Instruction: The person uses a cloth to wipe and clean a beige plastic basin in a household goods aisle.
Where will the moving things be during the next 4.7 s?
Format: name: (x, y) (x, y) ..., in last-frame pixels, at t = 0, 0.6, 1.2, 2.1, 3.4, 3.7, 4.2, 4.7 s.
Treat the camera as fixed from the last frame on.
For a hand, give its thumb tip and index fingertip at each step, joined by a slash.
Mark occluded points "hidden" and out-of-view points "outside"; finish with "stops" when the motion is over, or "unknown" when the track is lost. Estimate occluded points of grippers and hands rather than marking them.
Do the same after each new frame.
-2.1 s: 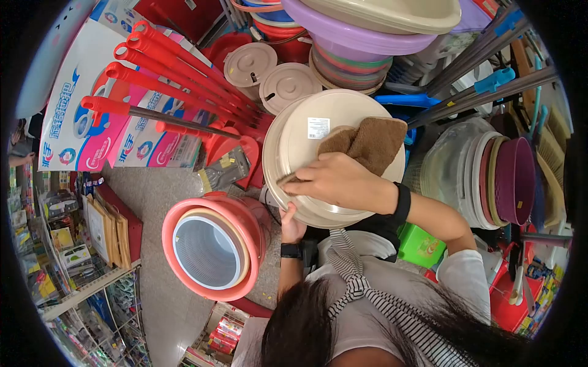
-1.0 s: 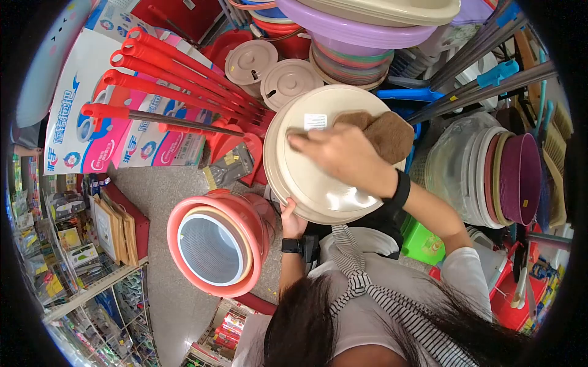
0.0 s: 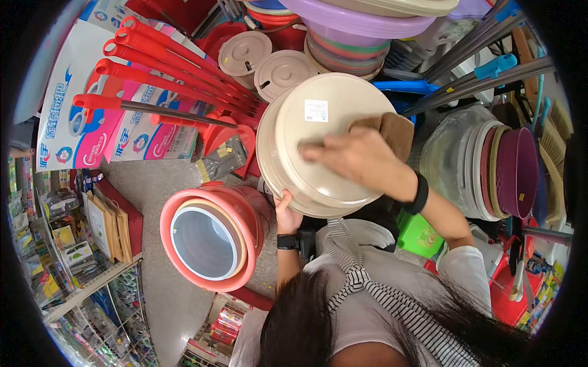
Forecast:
brown cloth: (384, 136) (390, 136) (376, 122) (388, 107) (356, 118) (356, 116) (358, 106) (403, 127)
right hand: (332, 159)/(311, 151) (346, 156)/(329, 145) (349, 103)/(339, 88) (322, 91)/(312, 79) (330, 96)/(321, 83) (337, 90)/(327, 75) (342, 84)/(333, 67) (392, 101)/(386, 86)

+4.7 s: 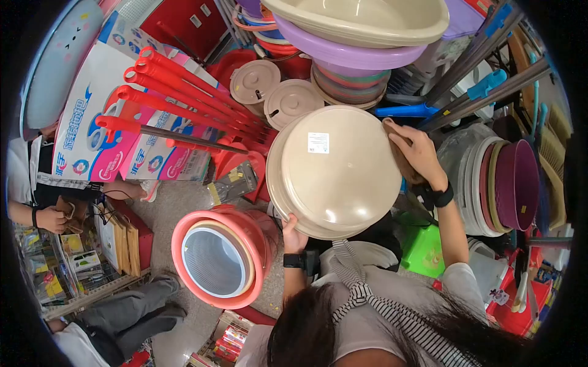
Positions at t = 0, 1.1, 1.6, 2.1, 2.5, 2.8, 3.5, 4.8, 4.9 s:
beige plastic basin with printed logo: (336, 172) (336, 173) (337, 169) (335, 168) (336, 166) (335, 166) (333, 167) (352, 159) (344, 155)
brown cloth: (402, 154) (365, 144) (367, 134) (383, 160) (380, 158) (381, 161) (375, 164) (395, 172) (387, 168)
left hand: (292, 212)/(294, 197) (291, 213)/(294, 197) (292, 212)/(295, 198) (289, 206)/(294, 192) (290, 201)/(296, 189) (289, 200)/(296, 187) (289, 200)/(294, 188) (326, 190)/(317, 164) (319, 186)/(312, 163)
right hand: (391, 130)/(386, 116) (341, 117)/(333, 106) (352, 133)/(343, 111) (343, 175)/(332, 158) (338, 171)/(320, 155) (347, 192)/(327, 179) (361, 167)/(349, 150) (379, 189)/(392, 151) (374, 185)/(388, 150)

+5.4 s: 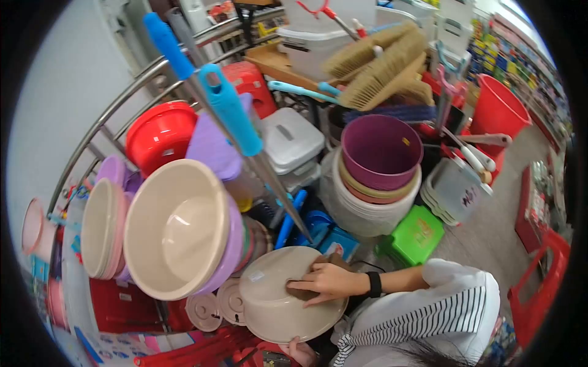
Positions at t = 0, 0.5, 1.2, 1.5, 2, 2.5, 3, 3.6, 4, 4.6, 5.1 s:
beige plastic basin with printed logo: (291, 295) (285, 295) (281, 299) (282, 295) (285, 293) (277, 299) (272, 305) (273, 307) stops
brown cloth: (314, 278) (307, 277) (305, 302) (322, 298) (303, 306) stops
left hand: (299, 337)/(282, 325) (293, 333)/(277, 322) (282, 339)/(280, 333) (283, 338)/(284, 337) (285, 341)/(290, 339) outside unknown
right hand: (310, 303)/(294, 279) (300, 303)/(282, 282) (305, 313)/(294, 296) (304, 317)/(297, 303) (301, 314)/(292, 301) stops

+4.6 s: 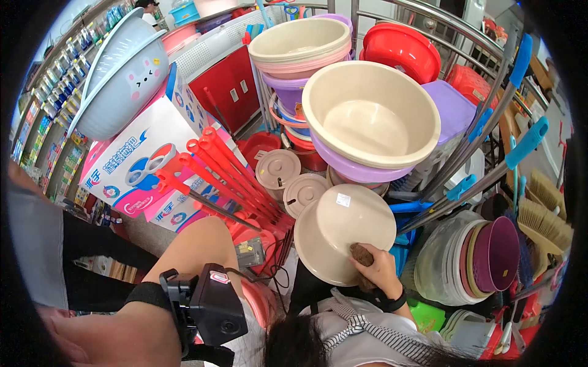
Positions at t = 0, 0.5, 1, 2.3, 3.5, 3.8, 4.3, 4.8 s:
beige plastic basin with printed logo: (345, 234) (346, 234) (346, 234) (339, 252) (333, 254) (331, 252) (334, 254) (329, 255)
brown cloth: (364, 258) (363, 257) (363, 258) (349, 270) (338, 274) stops
right hand: (353, 259)/(360, 245) (352, 259)/(360, 245) (352, 259)/(360, 245) (342, 273)/(344, 259) (334, 277)/(334, 264) stops

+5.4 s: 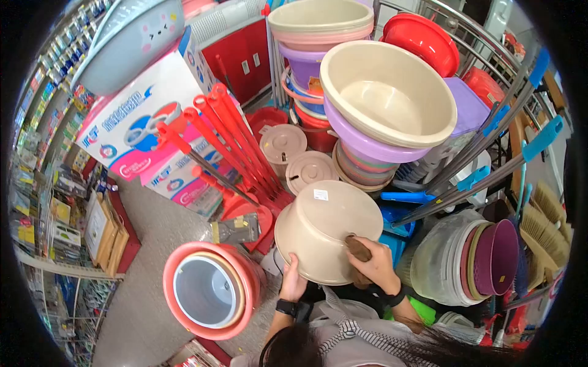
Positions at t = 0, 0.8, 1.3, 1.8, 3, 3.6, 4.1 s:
beige plastic basin with printed logo: (329, 231) (314, 238) (317, 247) (321, 246) (324, 239) (323, 229) (322, 237)
brown cloth: (359, 252) (402, 216) (370, 252) (381, 258) (363, 270) (365, 256) (374, 248)
left hand: (292, 250)/(300, 243) (268, 279)/(266, 262) (271, 287)/(264, 264) (270, 280)/(270, 260) (268, 262)/(269, 249) (273, 258)/(271, 245) (272, 265)/(272, 253)
right hand: (349, 253)/(353, 237) (396, 210)/(404, 191) (326, 264)/(311, 248) (345, 270)/(338, 256) (348, 283)/(340, 271) (354, 270)/(345, 260) (370, 250)/(364, 240)

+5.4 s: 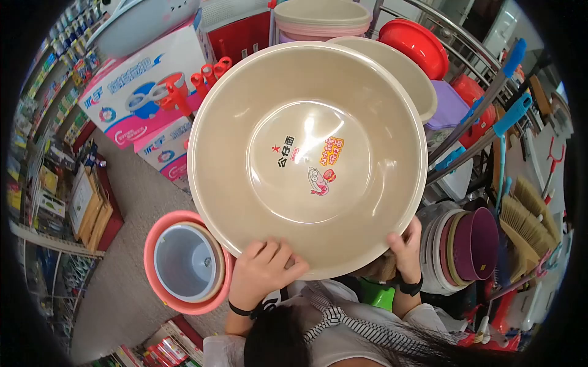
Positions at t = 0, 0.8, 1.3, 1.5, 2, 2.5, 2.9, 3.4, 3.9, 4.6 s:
beige plastic basin with printed logo: (308, 161) (397, 43) (390, 69) (392, 64) (388, 68) (392, 27) outside outside outside outside
brown cloth: (379, 267) (404, 143) (406, 128) (419, 132) (413, 142) (424, 122) (386, 35) (351, 24) (355, 28) (388, 19)
left hand: (283, 255)/(289, 260) (348, 77)/(364, 70) (348, 62)/(366, 54) (343, 64)/(359, 62) (334, 77)/(348, 76) (327, 36)/(332, 32) outside outside outside outside
right hand: (394, 232)/(387, 204) (440, 107)/(431, 103) (429, 80)/(420, 101) (431, 98)/(432, 103) (422, 114)/(427, 101) (434, 96)/(443, 78) outside outside outside outside

